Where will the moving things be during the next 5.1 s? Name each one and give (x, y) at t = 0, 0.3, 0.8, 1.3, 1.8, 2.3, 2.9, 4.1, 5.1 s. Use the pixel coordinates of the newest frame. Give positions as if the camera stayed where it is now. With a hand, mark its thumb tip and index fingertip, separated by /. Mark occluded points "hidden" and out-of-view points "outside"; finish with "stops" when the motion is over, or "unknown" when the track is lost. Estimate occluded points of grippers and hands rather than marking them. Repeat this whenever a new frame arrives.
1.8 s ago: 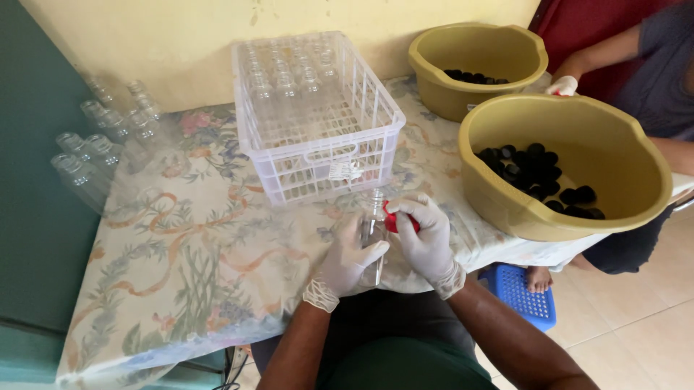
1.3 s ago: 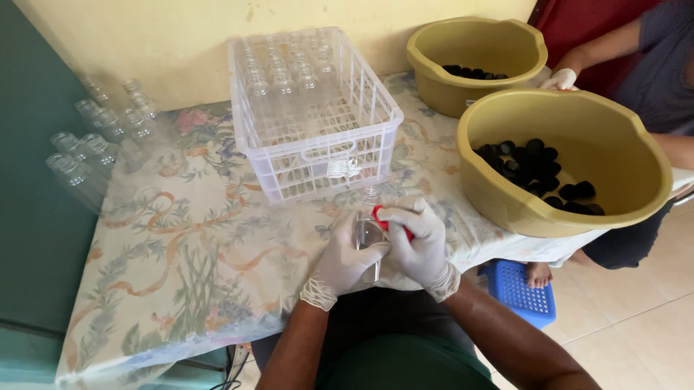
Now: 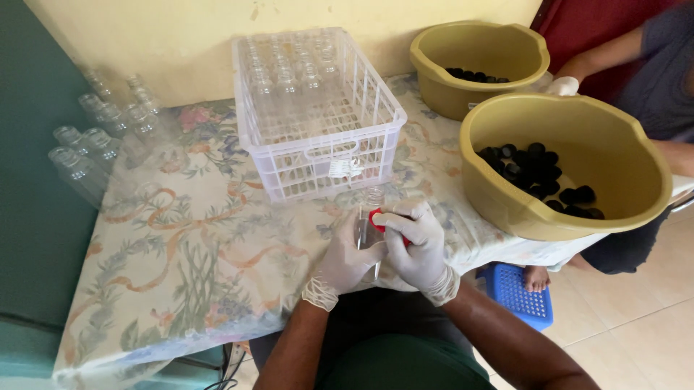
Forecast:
red cloth: (385, 223) (388, 219) (388, 221) (398, 220) (385, 224) (394, 219) (395, 219) (412, 208) (406, 211)
left hand: (393, 240)/(385, 219) (393, 241)/(385, 225) (392, 243)/(384, 223) (390, 246)/(381, 224) (394, 242)/(384, 222) (393, 245)/(386, 225) (394, 242)/(385, 224) (386, 236)/(379, 206) (397, 233)/(384, 213)
right hand: (389, 224)/(378, 224) (393, 220)/(381, 219) (392, 221)/(381, 218) (403, 211)/(393, 211) (390, 222)/(379, 222) (397, 215)/(385, 212) (399, 213)/(389, 211) (418, 191)/(416, 185) (397, 201)/(395, 192)

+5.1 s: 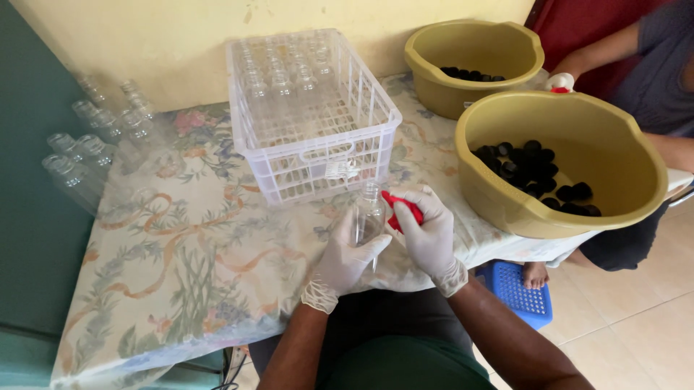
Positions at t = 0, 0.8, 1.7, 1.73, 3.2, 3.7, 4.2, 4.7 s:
clear plastic bottle: (369, 226) (369, 225) (367, 224) (367, 222) (361, 219) stops
red cloth: (402, 211) (398, 217) (394, 219) (392, 219) (385, 220) (387, 217) (388, 214) (401, 202)
left hand: (393, 233)/(380, 213) (388, 235)/(379, 220) (389, 231)/(371, 221) (388, 230)/(371, 221) (385, 230)/(365, 222) (385, 232)/(366, 222) (386, 226)/(365, 216) (384, 228)/(364, 206)
right hand: (393, 202)/(390, 192) (392, 210)/(388, 202) (386, 215)/(382, 210) (387, 215)/(382, 209) (376, 218)/(371, 212) (381, 213)/(377, 211) (382, 212)/(375, 205) (397, 193)/(392, 185)

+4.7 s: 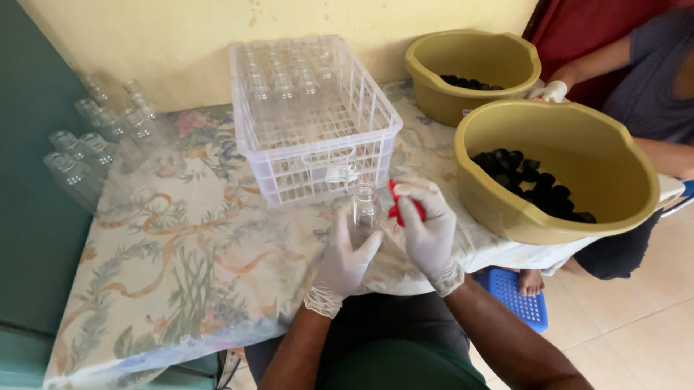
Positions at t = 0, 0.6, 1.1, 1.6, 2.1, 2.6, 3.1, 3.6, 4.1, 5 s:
red cloth: (401, 207) (395, 216) (388, 222) (385, 222) (388, 216) (366, 200) (357, 220) (359, 245) (357, 242) (360, 259)
left hand: (384, 233)/(365, 211) (389, 229)/(371, 207) (386, 231)/(367, 209) (384, 233)/(364, 218) (371, 214)/(360, 200) (366, 207)/(363, 205) (358, 208)/(363, 204) (356, 214)/(367, 215) stops
right hand: (397, 198)/(393, 191) (390, 210)/(384, 201) (384, 218)/(376, 209) (382, 221)/(374, 212) (389, 217)/(381, 206) (368, 213)/(364, 212) (363, 237)/(366, 243) (368, 260)/(353, 255) (369, 256)/(358, 256) (367, 277)/(354, 269)

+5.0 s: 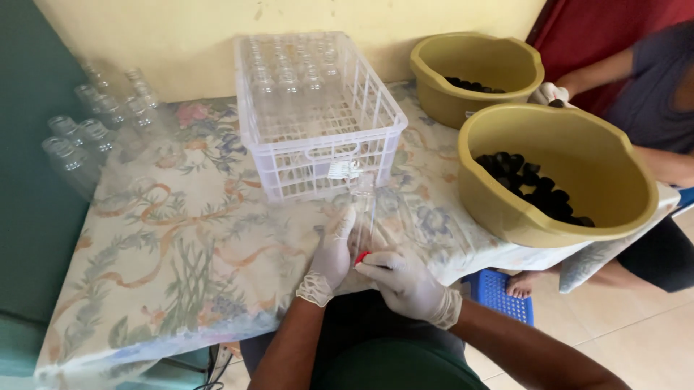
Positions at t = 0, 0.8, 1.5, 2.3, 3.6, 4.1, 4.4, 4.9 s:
red cloth: (363, 258) (367, 202) (360, 262) (352, 255) (389, 214) (395, 209) stops
left hand: (358, 214)/(360, 210) (362, 203)/(362, 199) (359, 208)/(367, 207) (349, 203)/(359, 201) (349, 205)/(373, 226) (344, 201)/(373, 213) (346, 200)/(378, 222) (348, 210)/(370, 213)
right hand: (370, 276)/(357, 268) (380, 221)/(368, 216) (370, 282)/(352, 278) (369, 274)/(350, 272) (396, 221)/(386, 213) (400, 214)/(392, 205) stops

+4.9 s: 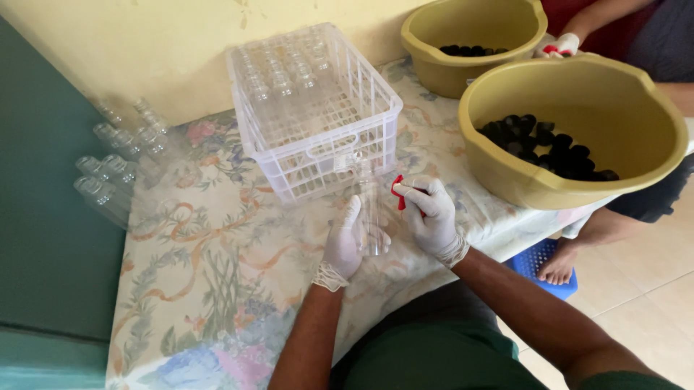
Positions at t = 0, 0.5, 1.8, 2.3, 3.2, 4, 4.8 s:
clear plastic bottle: (370, 211) (371, 213) (354, 223) (355, 223) (357, 229) (352, 218) (356, 223)
red cloth: (400, 192) (392, 201) (350, 239) (356, 223) (358, 199) (345, 249) (347, 251)
left hand: (356, 203)/(378, 203) (355, 201)/(369, 203) (343, 218)/(353, 205) (338, 217)/(351, 211) (342, 223)/(354, 209) (335, 210)/(345, 203) (342, 218)/(349, 217)
right hand: (406, 197)/(396, 190) (401, 204)/(389, 197) (364, 253)/(353, 250) (365, 240)/(354, 237) (372, 216)/(364, 215) (356, 270)/(336, 266) (346, 265)/(347, 264)

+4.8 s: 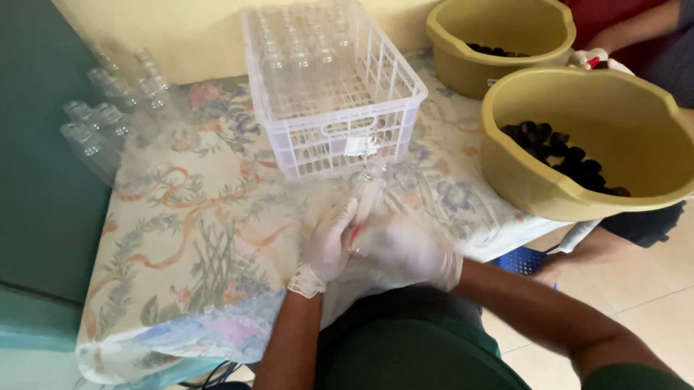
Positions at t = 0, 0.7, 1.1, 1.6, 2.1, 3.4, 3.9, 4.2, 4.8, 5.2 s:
red cloth: (356, 233) (359, 215) (369, 189) (367, 201) (376, 180) (369, 190) (380, 184) (364, 212) (376, 191) (369, 205)
right hand: (353, 247)/(353, 247) (373, 227)/(365, 225) (377, 208)/(372, 211) (380, 218)/(377, 221) (381, 187)/(367, 179) (377, 200)/(377, 210) (387, 186)/(372, 182) (377, 233)/(367, 227) (379, 205)/(374, 210) (368, 221)/(375, 231)

